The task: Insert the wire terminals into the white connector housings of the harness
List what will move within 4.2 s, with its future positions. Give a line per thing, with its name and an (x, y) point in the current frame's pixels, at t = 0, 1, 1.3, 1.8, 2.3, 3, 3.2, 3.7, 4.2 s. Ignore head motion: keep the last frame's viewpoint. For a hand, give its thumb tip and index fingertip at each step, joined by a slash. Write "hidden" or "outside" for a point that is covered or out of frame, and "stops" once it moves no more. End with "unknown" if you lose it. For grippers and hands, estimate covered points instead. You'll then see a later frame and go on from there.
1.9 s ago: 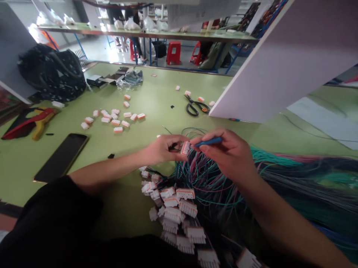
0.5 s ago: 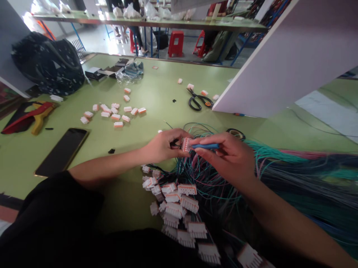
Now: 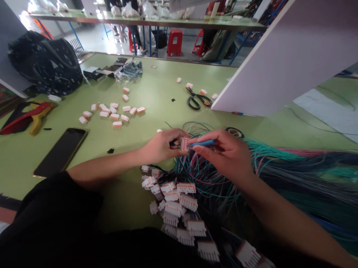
blue-handled pick tool: (202, 144) (202, 149) (195, 152) (203, 141) (195, 153) (250, 131) (204, 149) (195, 151) (194, 152)
white connector housing: (185, 144) (185, 147) (184, 148) (185, 146) (183, 153) (183, 149) stops
black-sleeved bunch of harness wires: (175, 144) (176, 146) (176, 148) (176, 146) (175, 156) (175, 151) stops
left hand: (187, 151)/(188, 142) (185, 153)/(189, 144) (186, 156)/(188, 146) (189, 152)/(178, 152) (188, 161)/(177, 155) (185, 155)/(182, 151) (184, 154)/(187, 145) stops
right hand: (193, 146)/(194, 143) (193, 149)/(192, 150) (189, 151)/(189, 154) (193, 143)/(194, 147) (189, 153)/(188, 156) (229, 130)/(227, 134) (199, 147)/(195, 150) (193, 152)/(188, 151) (192, 152)/(189, 152)

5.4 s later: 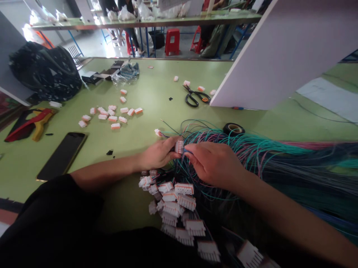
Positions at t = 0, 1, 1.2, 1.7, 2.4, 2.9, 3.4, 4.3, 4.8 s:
blue-handled pick tool: (189, 151) (194, 150) (193, 152) (188, 155) (189, 156) (192, 147) (188, 156) (194, 132) hidden
white connector housing: (180, 147) (181, 145) (181, 145) (180, 148) (177, 152) (178, 147) (176, 153) (186, 144) (190, 139)
black-sleeved bunch of harness wires: (172, 150) (171, 146) (171, 146) (170, 151) (169, 157) (170, 150) (169, 157) (176, 149) (179, 141)
left hand: (181, 154)/(181, 141) (181, 155)/(188, 141) (182, 156)/(188, 141) (183, 159)/(184, 142) (180, 162)/(176, 144) (185, 155)/(177, 148) (184, 159)/(176, 157) (188, 134)/(186, 159) (182, 145)/(172, 148)
right hand: (190, 152)/(188, 155) (191, 150)/(186, 150) (191, 151)/(185, 151) (190, 155)/(187, 157) (184, 156)/(180, 157) (187, 148)/(185, 150) (185, 156)/(184, 159) (200, 129)/(190, 127) (186, 141)/(188, 140)

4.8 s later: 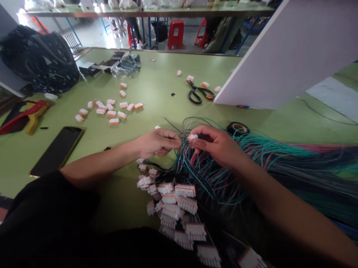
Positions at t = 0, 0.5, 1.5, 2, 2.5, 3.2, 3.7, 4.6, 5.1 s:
blue-handled pick tool: hidden hidden (208, 138) (207, 144) (206, 144) (205, 142) (201, 147) (188, 148) (188, 148)
white connector housing: (192, 138) (192, 138) (185, 142) (186, 140) (184, 139) (184, 142) (184, 143) (182, 149) (180, 149)
black-sleeved bunch of harness wires: (181, 140) (182, 144) (174, 140) (175, 140) (174, 140) (174, 143) (175, 143) (173, 147) (171, 147)
left hand: (185, 144)/(174, 147) (183, 147)/(178, 149) (186, 150)/(190, 140) (188, 153)/(186, 136) (186, 150)/(184, 135) (185, 151)/(183, 138) (184, 152)/(184, 140) (185, 154)/(183, 154) (184, 155)/(183, 154)
right hand: (188, 140)/(191, 139) (189, 140)/(191, 140) (213, 134)/(197, 136) (193, 141)/(191, 142) (193, 141)/(191, 143) (192, 139)/(194, 150) (189, 143)/(187, 150) (189, 147)/(185, 151) (187, 148)/(182, 152)

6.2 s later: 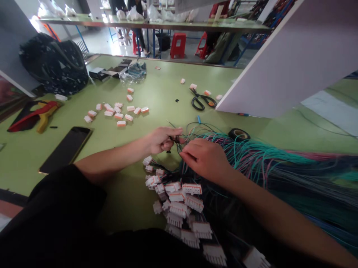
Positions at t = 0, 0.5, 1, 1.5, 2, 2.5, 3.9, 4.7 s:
white connector housing: (180, 130) (180, 134) (186, 136) (197, 137) (209, 140) hidden hidden (201, 139)
black-sleeved bunch of harness wires: (176, 140) (178, 144) (181, 147) (185, 147) (188, 143) stops
left hand: (182, 130)/(180, 137) (185, 137)/(182, 140) (186, 140)/(187, 141) (187, 153)/(194, 147) (191, 146)/(189, 144) (191, 145)/(189, 149) (196, 150)/(187, 155) (190, 146)/(189, 148)
right hand: (182, 151)/(185, 157) (194, 155)/(198, 161) (190, 152)/(194, 159) (194, 139)/(194, 138) (202, 140)/(203, 141) (195, 143)/(187, 140) (194, 146)/(187, 147) (199, 144)/(194, 133)

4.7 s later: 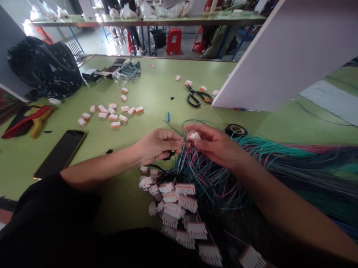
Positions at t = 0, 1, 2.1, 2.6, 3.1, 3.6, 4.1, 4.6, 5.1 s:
white connector housing: (194, 137) (188, 137) (186, 139) (185, 139) (184, 140) (185, 139) (187, 137) (197, 126) (170, 131)
black-sleeved bunch of harness wires: (182, 141) (181, 141) (178, 141) (178, 142) (177, 144) (178, 142) (175, 144) (186, 136) (161, 134)
left hand: (184, 144)/(183, 146) (183, 143)/(179, 148) (177, 143)/(177, 146) (180, 142)/(177, 145) (178, 145)/(176, 150) (179, 145)/(180, 149) (173, 148)/(171, 150) (136, 125)/(143, 129) (169, 138)/(170, 136)
right hand: (192, 141)/(187, 131) (186, 139)/(184, 137) (182, 142)/(184, 141) (182, 140)/(186, 140) (179, 144)/(183, 143) (181, 143)/(183, 141) (183, 142)/(185, 140) (194, 131)/(194, 125) (177, 125)/(174, 122)

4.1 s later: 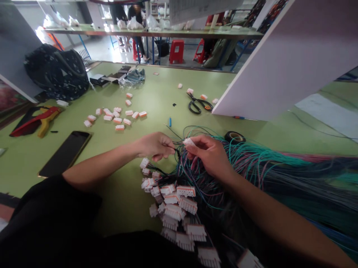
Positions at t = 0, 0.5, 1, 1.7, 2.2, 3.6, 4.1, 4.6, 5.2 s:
blue-handled pick tool: (170, 122) (170, 122) (170, 122) (168, 122) (200, 137) (189, 151) stops
white connector housing: (189, 142) (198, 132) (173, 135) (175, 145) (179, 151) (176, 157) (174, 156) (174, 154) (175, 158)
black-sleeved bunch of harness wires: (177, 148) (187, 141) (163, 138) (164, 144) (168, 149) (167, 152) stops
left hand: (174, 152)/(173, 154) (140, 129)/(146, 132) (172, 143)/(172, 140) (175, 150)/(176, 146) (178, 155)/(183, 153) (177, 157)/(175, 161) (176, 158)/(175, 161) (177, 156)/(175, 160) (175, 161)/(174, 163)
right hand: (184, 146)/(186, 145) (196, 137)/(195, 131) (180, 130)/(176, 127) (175, 120)/(171, 122) (193, 141)/(194, 137) (184, 153)/(182, 153) (182, 155)/(180, 155) (181, 151)/(180, 151) (182, 155)/(182, 155)

